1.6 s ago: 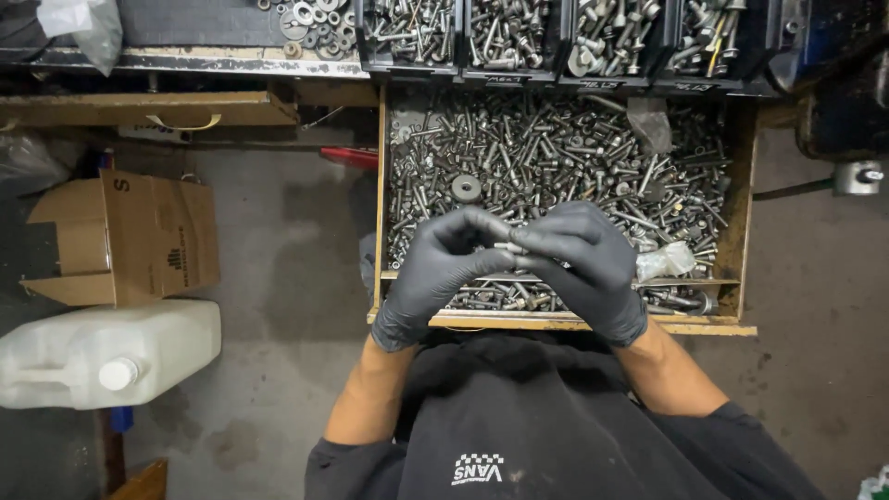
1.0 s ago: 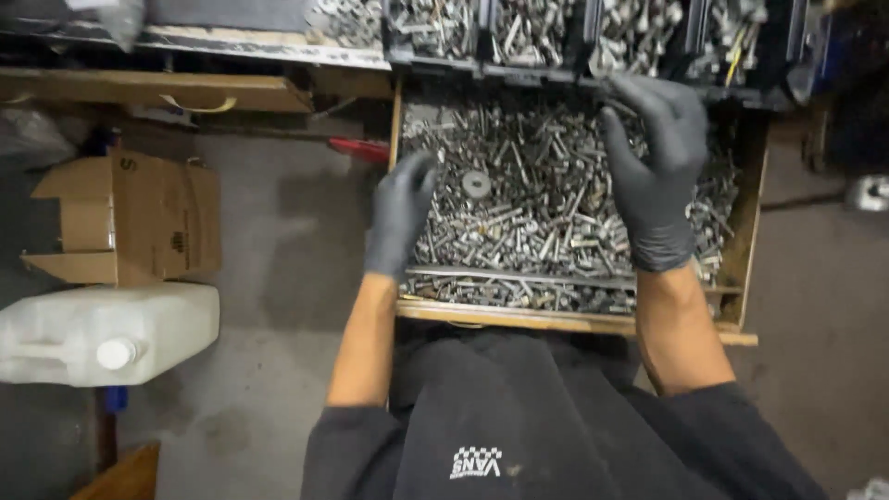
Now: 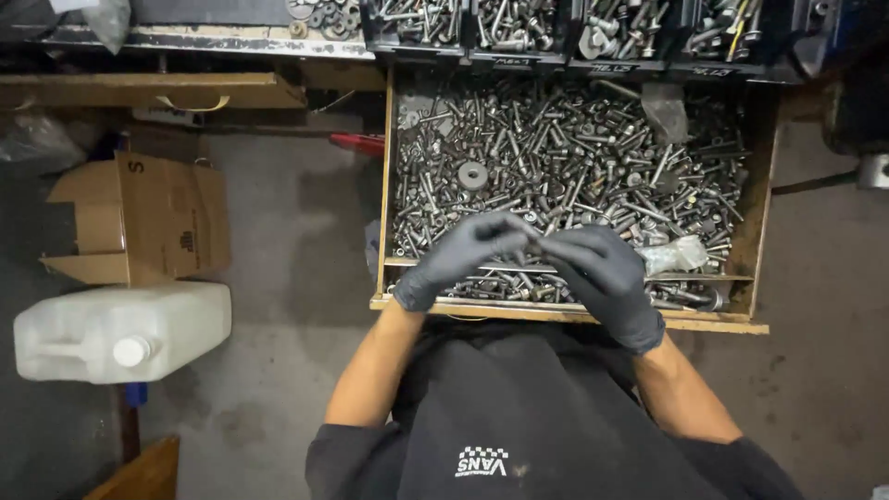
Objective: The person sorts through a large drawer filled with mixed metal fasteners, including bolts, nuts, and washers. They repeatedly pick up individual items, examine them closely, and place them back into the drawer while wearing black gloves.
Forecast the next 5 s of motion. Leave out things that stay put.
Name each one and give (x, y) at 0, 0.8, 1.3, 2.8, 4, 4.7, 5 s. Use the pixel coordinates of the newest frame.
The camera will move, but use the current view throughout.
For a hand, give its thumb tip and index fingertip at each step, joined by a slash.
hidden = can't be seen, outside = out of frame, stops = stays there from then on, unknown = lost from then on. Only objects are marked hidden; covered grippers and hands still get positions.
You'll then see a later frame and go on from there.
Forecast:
short bright hex bolt: hidden hidden hidden hidden hidden (532, 169) (576, 229)
left hand: (529, 238)/(537, 229) (442, 113)/(444, 122) (442, 99)/(435, 104) (620, 308)/(606, 266) (442, 165)/(435, 153) (532, 185)/(531, 166) (576, 240)/(576, 220)
right hand: (544, 261)/(538, 243) (571, 248)/(560, 233) (586, 252)/(574, 237) (604, 284)/(613, 262) (780, 125)/(789, 98) (603, 188)/(633, 146) (576, 241)/(587, 214)

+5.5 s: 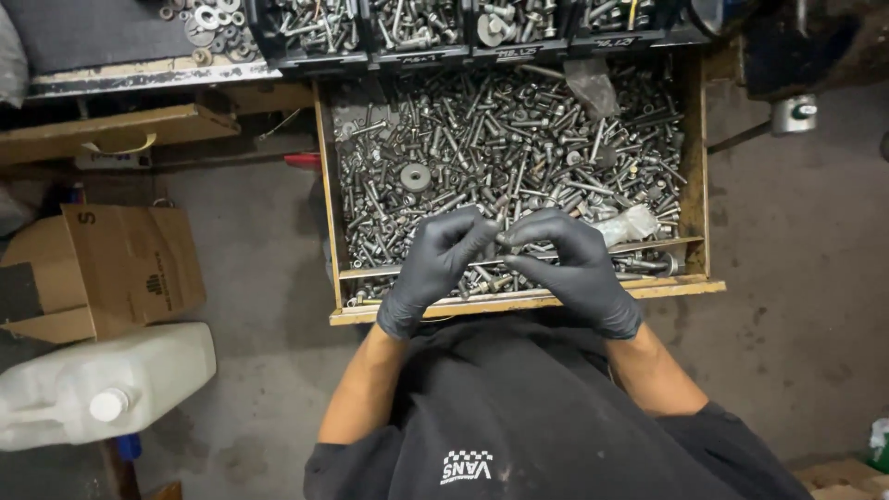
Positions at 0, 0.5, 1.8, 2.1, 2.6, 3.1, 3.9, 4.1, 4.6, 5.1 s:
short bright hex bolt: (501, 236) (679, 80) hidden hidden hidden hidden hidden hidden hidden hidden
long thin bolt: hidden hidden hidden hidden hidden hidden (471, 216) (499, 250) (524, 265) (524, 265)
left hand: (501, 225)/(496, 251) (462, 214)/(461, 237) (421, 148)/(372, 124) (446, 192)/(401, 155) (365, 130)/(367, 131) (371, 127)/(377, 122) (493, 226)/(489, 207) (518, 260)/(517, 242) (444, 163)/(434, 161) (450, 122)/(447, 116)
right hand: (502, 262)/(507, 239) (685, 93)/(695, 82) (550, 256)/(537, 242) (535, 254)/(521, 241) (547, 249)/(532, 235) (545, 249)/(534, 235) (501, 247)/(506, 208) (519, 268)/(528, 236) (554, 277)/(553, 262) (565, 258)/(553, 237)

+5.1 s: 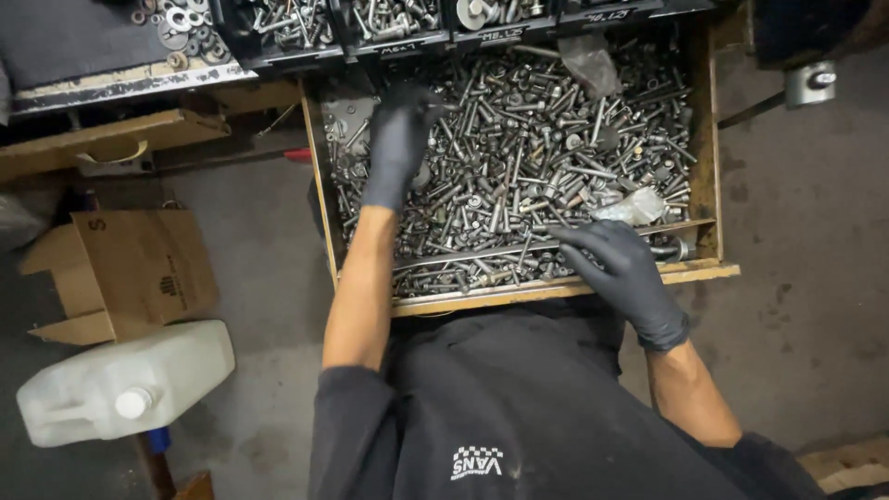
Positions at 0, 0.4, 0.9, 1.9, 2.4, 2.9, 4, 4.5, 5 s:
medium steel bolt: (439, 107) (517, 205) (531, 231) hidden hidden hidden hidden hidden hidden
long silver bolt: hidden hidden hidden hidden hidden (488, 186) (551, 189) hidden hidden
left hand: (442, 110)/(438, 104) (521, 214)/(512, 186) (497, 211)/(497, 196) (433, 150)/(407, 123) (422, 92)/(413, 107) (478, 197)/(475, 181) (481, 210)/(493, 205) (469, 225)/(477, 203) (412, 97)/(413, 104)
right hand: (563, 248)/(549, 227) (521, 224)/(538, 182) (537, 245)/(548, 222) (544, 248)/(534, 228) (544, 243)/(531, 220) (508, 220)/(507, 180) (575, 197)/(596, 200) (622, 26)/(626, 2) (544, 169)/(536, 149)

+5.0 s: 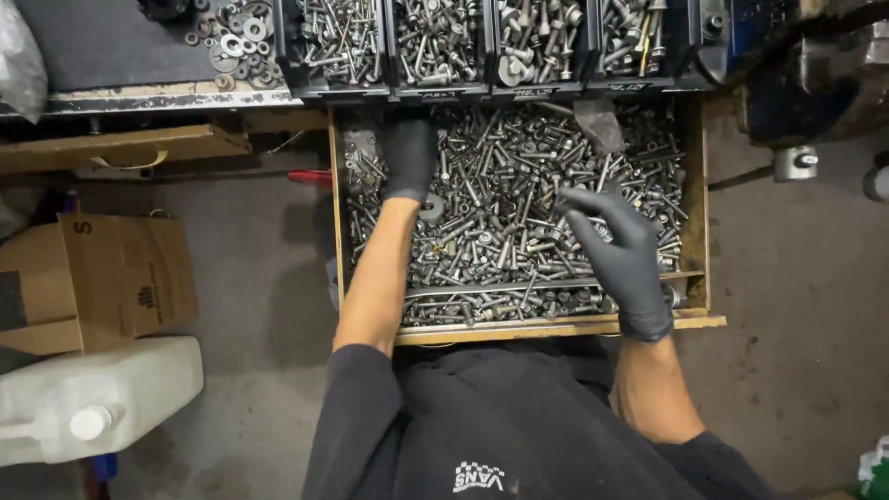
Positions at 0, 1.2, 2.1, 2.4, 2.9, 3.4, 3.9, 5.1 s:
left hand: (427, 132)/(428, 139) (469, 139)/(457, 119) (398, 134)/(397, 143) (408, 129)/(397, 128) (438, 133)/(432, 124) (492, 209)/(492, 198) (436, 124)/(434, 129) (517, 231)/(521, 213)
right hand: (565, 211)/(560, 192) (527, 307)/(522, 288) (532, 291)/(522, 283) (519, 284)/(507, 273) (516, 237)/(503, 230) (506, 180)/(486, 169) (545, 205)/(523, 193) (582, 205)/(534, 188)

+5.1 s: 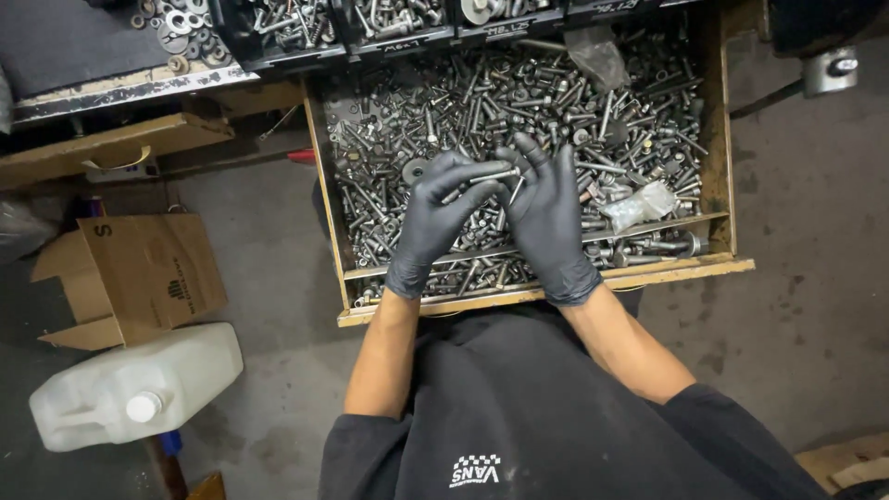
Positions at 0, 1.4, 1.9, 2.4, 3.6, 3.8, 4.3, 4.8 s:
slim silver bolt: (517, 190) (528, 205) hidden hidden hidden hidden hidden hidden
slim flange-head bolt: (493, 175) (524, 199) hidden hidden hidden hidden hidden hidden
small silver screw: hidden hidden hidden hidden (485, 209) (490, 211) (496, 212) (480, 229)
left hand: (498, 187)/(500, 167) (515, 212)/(509, 186) (500, 182)/(490, 158) (411, 82)/(402, 88) (496, 215)/(486, 182) (493, 217)/(493, 201) (490, 224)/(491, 211) (486, 234)/(482, 225)
right hand: (571, 149)/(518, 137) (588, 161)/(536, 138) (588, 152)/(564, 138) (596, 166)/(571, 163) (490, 208)/(493, 189) (501, 206)/(498, 197) (504, 210)/(486, 205) (496, 223)/(491, 216)

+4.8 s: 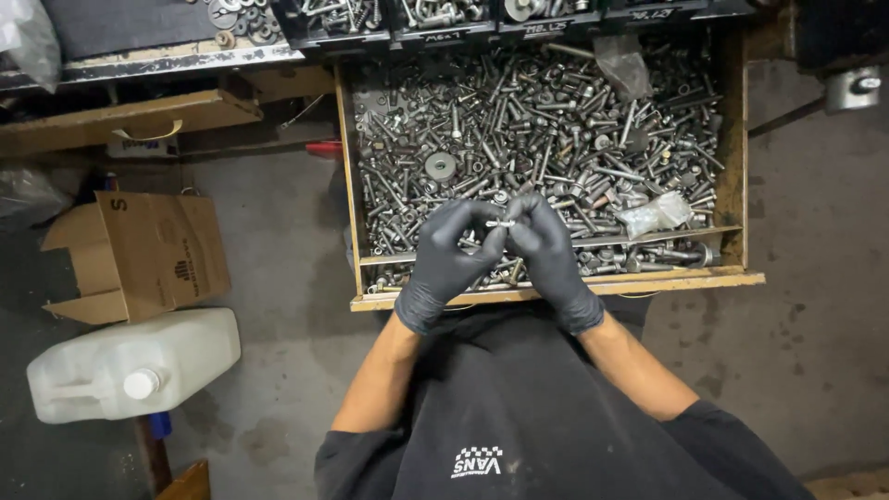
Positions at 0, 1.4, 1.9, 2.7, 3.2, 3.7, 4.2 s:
left hand: (508, 225)/(504, 217) (265, 56)/(234, 30) (406, 104)/(406, 110) (395, 92)/(387, 98) (409, 97)/(412, 98) (455, 154)/(453, 148) (469, 160)/(467, 151)
right hand: (515, 219)/(509, 212) (545, 192)/(530, 189) (567, 175)/(552, 179) (562, 181)/(549, 172) (550, 181)/(531, 175) (563, 175)/(531, 172) (524, 188)/(503, 210)

